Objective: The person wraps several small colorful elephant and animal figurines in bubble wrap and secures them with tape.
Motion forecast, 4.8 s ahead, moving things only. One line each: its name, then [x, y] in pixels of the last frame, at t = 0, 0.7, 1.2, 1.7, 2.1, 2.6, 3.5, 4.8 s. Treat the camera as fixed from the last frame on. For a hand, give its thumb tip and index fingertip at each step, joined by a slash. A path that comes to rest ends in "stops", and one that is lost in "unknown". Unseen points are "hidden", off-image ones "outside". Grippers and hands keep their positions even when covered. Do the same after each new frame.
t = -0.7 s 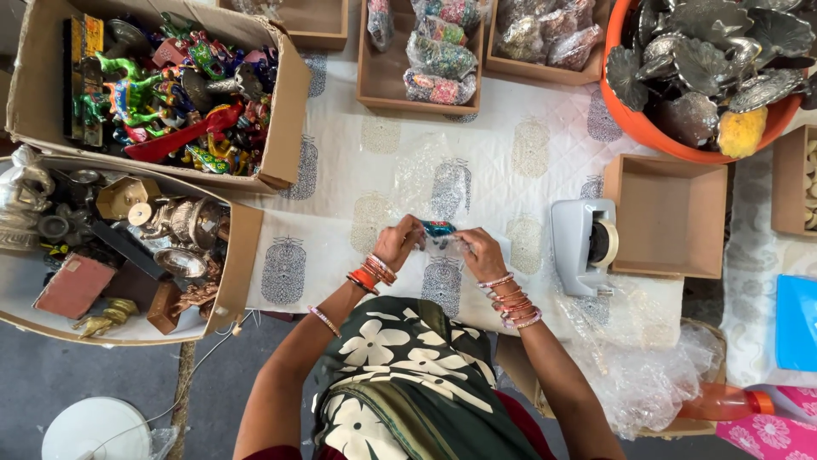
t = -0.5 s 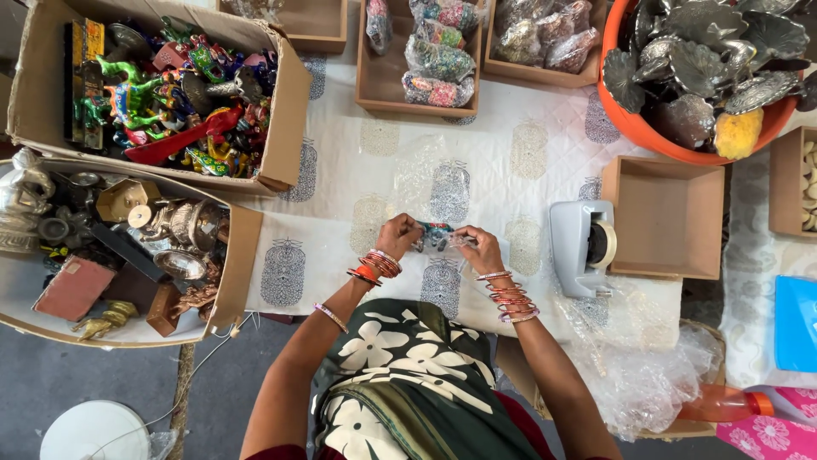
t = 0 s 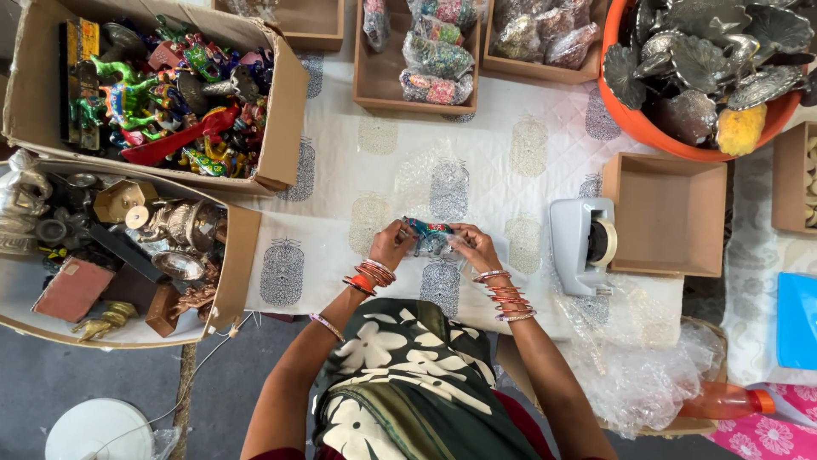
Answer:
small teal and red figurine: [430, 231] [431, 232] [434, 232] [437, 233] [439, 233] [437, 235] [445, 235] [450, 237]
clear bubble wrap sheet: [429, 183] [429, 183] [429, 170] [424, 236] [425, 240] [428, 253] [433, 248] [439, 252]
left hand: [414, 241]/[411, 236] [435, 246]/[427, 229] [436, 243]/[429, 227] [435, 241]/[425, 233] [433, 245]/[430, 236] [400, 269]/[400, 249] [431, 265]/[437, 222] [438, 263]/[444, 214]
right hand: [451, 245]/[456, 244] [453, 221]/[455, 220] [435, 174]/[446, 157] [449, 253]/[452, 241] [452, 261]/[438, 253] [455, 266]/[438, 258] [457, 246]/[455, 237] [465, 260]/[451, 241]

